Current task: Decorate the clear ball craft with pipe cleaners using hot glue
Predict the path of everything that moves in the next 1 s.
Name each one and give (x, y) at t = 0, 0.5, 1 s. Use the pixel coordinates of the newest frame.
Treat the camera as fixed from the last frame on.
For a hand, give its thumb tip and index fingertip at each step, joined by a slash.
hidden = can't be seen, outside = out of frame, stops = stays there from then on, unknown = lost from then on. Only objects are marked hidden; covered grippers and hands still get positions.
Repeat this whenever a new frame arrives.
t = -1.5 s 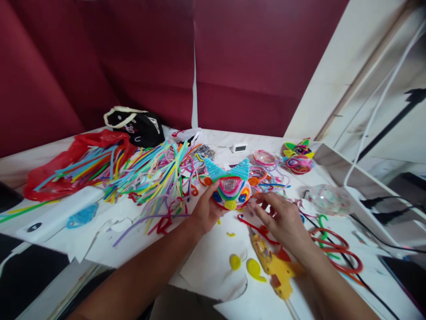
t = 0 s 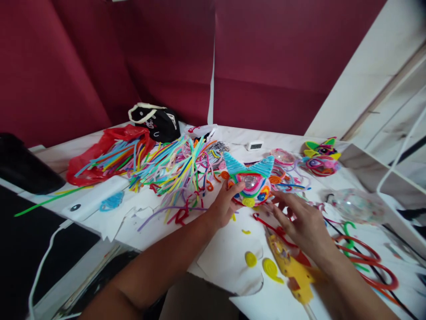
right hand: (272, 206)/(269, 195) (251, 210)/(241, 210) (159, 206)/(156, 209)

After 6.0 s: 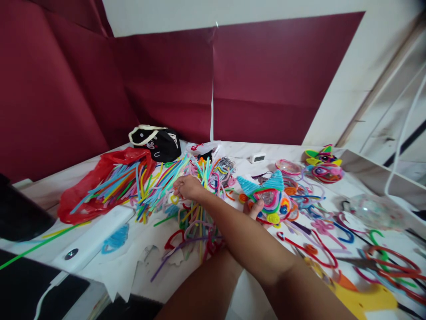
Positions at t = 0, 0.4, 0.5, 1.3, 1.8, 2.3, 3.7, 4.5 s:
clear ball craft with blue pipe cleaner ears: hidden (273, 185) (262, 199) (271, 199) (274, 202) (284, 209) (274, 204) (268, 194)
short mint green pipe cleaner: hidden hidden hidden hidden hidden hidden (267, 140) (285, 192)
right hand: (170, 193)/(173, 189) (192, 170)/(187, 173) (205, 160)/(202, 162) (252, 167)/(246, 168) (255, 182)/(249, 182) (248, 192)/(235, 194) (268, 148)/(269, 145) (303, 198)/(301, 201)

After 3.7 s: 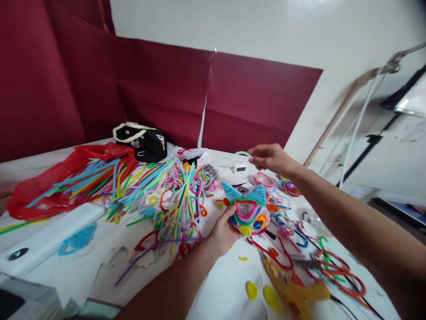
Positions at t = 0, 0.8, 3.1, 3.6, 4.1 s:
clear ball craft with blue pipe cleaner ears: (246, 211) (242, 202) (243, 205) stops
short mint green pipe cleaner: (245, 154) (254, 199) (243, 212) stops
left hand: (236, 204)/(240, 204) (235, 201)/(229, 189) (236, 205)/(229, 197) (235, 203)/(230, 202) (235, 204)/(227, 197)
right hand: (245, 161)/(247, 159) (267, 205)/(265, 208) (255, 221)/(249, 216) stops

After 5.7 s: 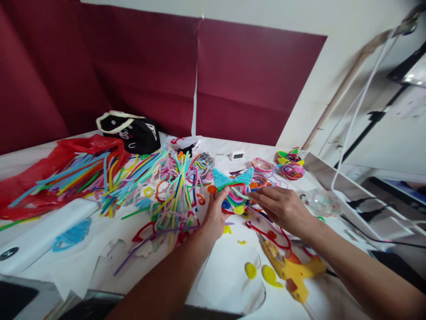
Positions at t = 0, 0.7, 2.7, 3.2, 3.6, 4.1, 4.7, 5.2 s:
clear ball craft with blue pipe cleaner ears: (234, 191) (234, 187) (225, 186) (234, 185) (226, 182) (237, 188) (243, 191) (243, 191)
short mint green pipe cleaner: (242, 196) (288, 204) (296, 212) (292, 208) (287, 207) (286, 200) (257, 190) (247, 189)
left hand: (229, 188)/(226, 184) (230, 186)/(227, 180) (225, 188)/(221, 185) (237, 188)/(226, 186) (231, 183)/(215, 173) (242, 193)/(224, 178) (250, 202)/(232, 188) (241, 194)/(230, 178)
right hand: (258, 201)/(247, 197) (297, 208)/(289, 207) (308, 215)/(295, 215) (304, 212)/(297, 216) (295, 209)/(287, 211) (290, 201)/(286, 208) (267, 196)/(259, 195) (261, 197)/(251, 194)

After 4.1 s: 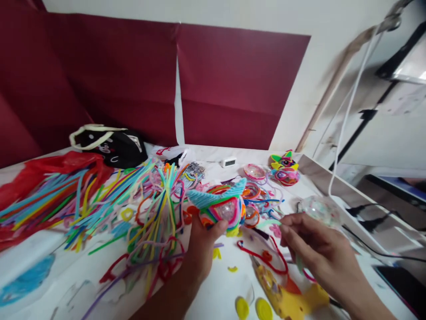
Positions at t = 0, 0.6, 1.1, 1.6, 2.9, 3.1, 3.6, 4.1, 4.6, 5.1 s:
clear ball craft with blue pipe cleaner ears: (223, 210) (229, 213) (229, 214) (227, 216) (230, 219) stops
short mint green pipe cleaner: (278, 223) (243, 214) (232, 213) (231, 215) (240, 219) (240, 217) (235, 227) (230, 225) (231, 233) (229, 235)
left hand: (226, 218)/(209, 196) (235, 229)/(218, 209) (225, 220)/(215, 197) (222, 216)/(218, 208) (224, 217)/(222, 208) (223, 216)/(220, 201) (221, 216)/(222, 202) (225, 220)/(221, 209) (230, 222)/(221, 204) (226, 222)/(218, 212)
right hand: (282, 226)/(279, 231) (254, 222)/(246, 221) (247, 224)/(238, 218) (243, 227)/(236, 220) (234, 229)/(245, 238) (246, 225)/(246, 231) (254, 244)/(240, 234) (250, 248)/(234, 234) (248, 249)/(233, 236) (246, 248)/(231, 237)

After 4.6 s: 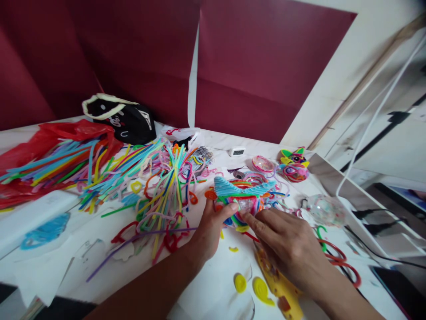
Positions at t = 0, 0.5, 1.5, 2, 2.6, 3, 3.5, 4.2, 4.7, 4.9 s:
clear ball craft with blue pipe cleaner ears: (242, 203) (240, 203) (233, 198) (236, 198) (238, 198) (239, 200) stops
short mint green pipe cleaner: (240, 214) (237, 216) (242, 214) (246, 214) (244, 213) (248, 214) (251, 200) stops
left hand: (239, 203)/(230, 187) (236, 203)/(227, 194) (231, 199)/(220, 194) (234, 200)/(225, 190) (238, 199)/(231, 185) (237, 202)/(229, 189) (236, 203)/(224, 193) (238, 199)/(228, 188) (233, 200)/(224, 193) (234, 200)/(225, 194)
right hand: (257, 230)/(241, 217) (255, 229)/(239, 217) (268, 217)/(254, 205) (274, 231)/(265, 216) (261, 216)/(257, 218) (265, 221)/(261, 225) (261, 209)/(258, 208) (258, 209)/(257, 214) (253, 210)/(252, 211) (254, 211)/(253, 212)

